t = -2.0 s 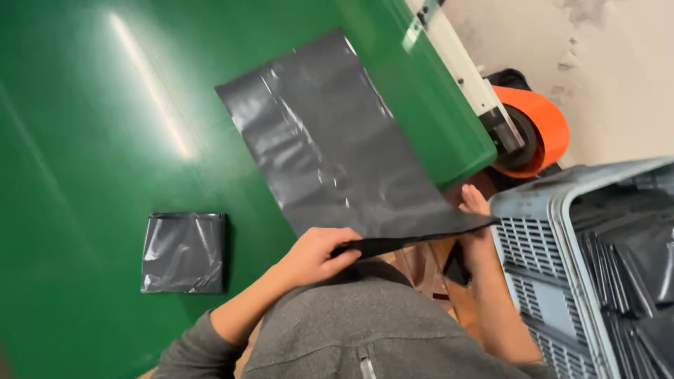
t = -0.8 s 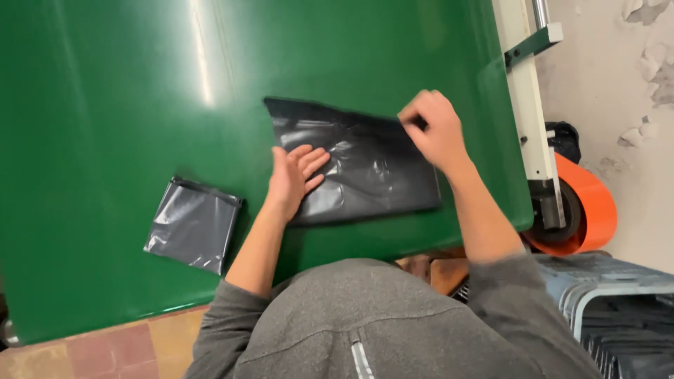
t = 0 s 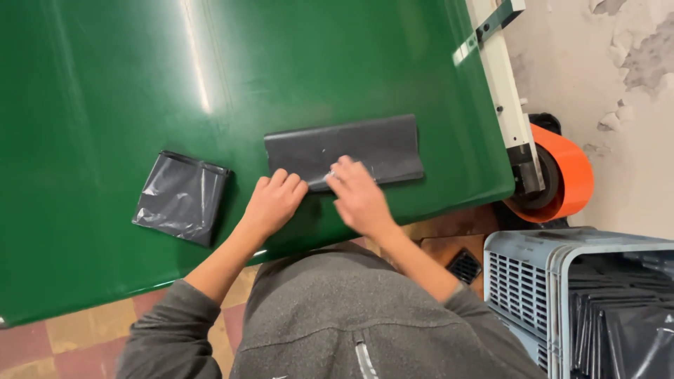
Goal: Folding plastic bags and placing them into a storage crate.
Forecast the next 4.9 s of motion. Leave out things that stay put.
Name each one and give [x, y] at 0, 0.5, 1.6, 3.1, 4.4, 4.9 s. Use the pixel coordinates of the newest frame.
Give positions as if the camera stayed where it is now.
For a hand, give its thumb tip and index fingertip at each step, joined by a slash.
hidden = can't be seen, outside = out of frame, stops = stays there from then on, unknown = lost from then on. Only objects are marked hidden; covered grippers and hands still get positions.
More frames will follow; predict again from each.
black plastic bag: [182, 198] [182, 198] [190, 180] outside hidden hidden
black plastic bag: [344, 152] [359, 167] [186, 176] outside hidden hidden
black plastic bag: hidden hidden hidden hidden [325, 171] [282, 195]
left hand: [299, 197]/[298, 190] [335, 139]/[327, 166] [154, 165]/[138, 163] outside [285, 311]/[293, 293] [287, 322]/[283, 315]
right hand: [342, 198]/[332, 177] [365, 208]/[359, 203] [219, 183]/[219, 169] outside [320, 290]/[320, 263] [361, 319]/[356, 294]

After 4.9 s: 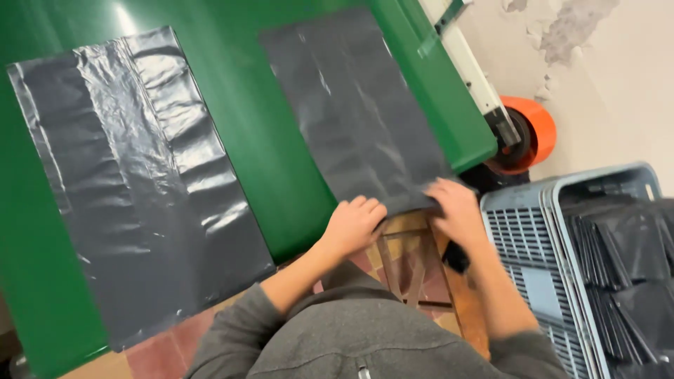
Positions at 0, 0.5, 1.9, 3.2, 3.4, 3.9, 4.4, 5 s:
black plastic bag: [356, 114] [365, 99] [358, 100] [390, 126] stops
black plastic bag: [142, 187] [142, 187] [142, 187] [142, 187] [188, 161] [194, 184] [229, 170] [227, 179]
left hand: [382, 224]/[378, 218] [308, 88]/[307, 95] [309, 117]/[294, 113] [347, 148]/[322, 131] [297, 247]/[270, 218] [183, 307]/[175, 299] [130, 130]/[129, 127] [160, 144]/[137, 130]
right hand: [437, 219]/[430, 196] [416, 38]/[414, 26] [407, 109]/[404, 104] [383, 168]/[388, 154] [312, 244]/[291, 226] [294, 248]/[283, 247] [261, 105]/[261, 98] [246, 116]/[242, 104]

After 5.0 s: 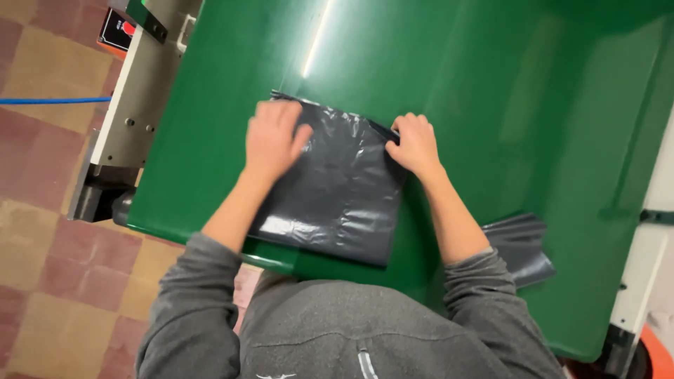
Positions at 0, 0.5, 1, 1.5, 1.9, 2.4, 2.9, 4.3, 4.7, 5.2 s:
black plastic bag: [519, 251] [519, 251] [519, 251] [519, 251] [519, 251] [535, 237] [515, 228] outside hidden hidden
black plastic bag: [332, 181] [332, 202] [328, 223] [353, 231] [366, 238] [542, 239] [522, 229] outside outside hidden
left hand: [308, 133]/[299, 110] [252, 163]/[270, 156] [277, 270]/[275, 263] [340, 204]/[328, 211] [355, 230]/[355, 217] [544, 219]/[535, 205] [530, 208]/[520, 196] outside outside outside
right hand: [391, 144]/[396, 131] [376, 248]/[373, 241] [315, 282]/[308, 259] [352, 267]/[351, 257] [362, 268]/[362, 258] [552, 265]/[592, 270] [539, 253]/[577, 255] outside outside outside

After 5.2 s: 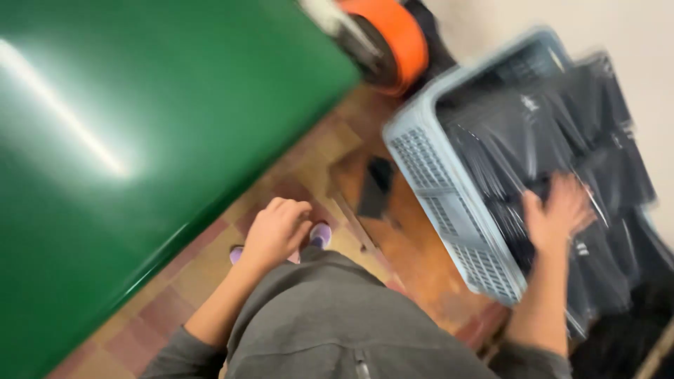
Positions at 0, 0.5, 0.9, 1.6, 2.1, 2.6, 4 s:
black plastic bag: hidden [110, 73] [132, 126] [28, 146] [139, 122] [129, 118] [159, 136]
left hand: [307, 224]/[306, 209] [213, 252]/[202, 234] [182, 233]/[172, 216] [84, 243]/[78, 229] [71, 126]/[70, 124] [72, 119]/[44, 115] [147, 125]/[171, 152]
right hand: [527, 193]/[561, 171] [294, 172]/[296, 158] [271, 126]/[306, 110] [256, 117]/[260, 115] [154, 43]/[162, 38] [171, 65]/[162, 55] [213, 168]/[204, 162]

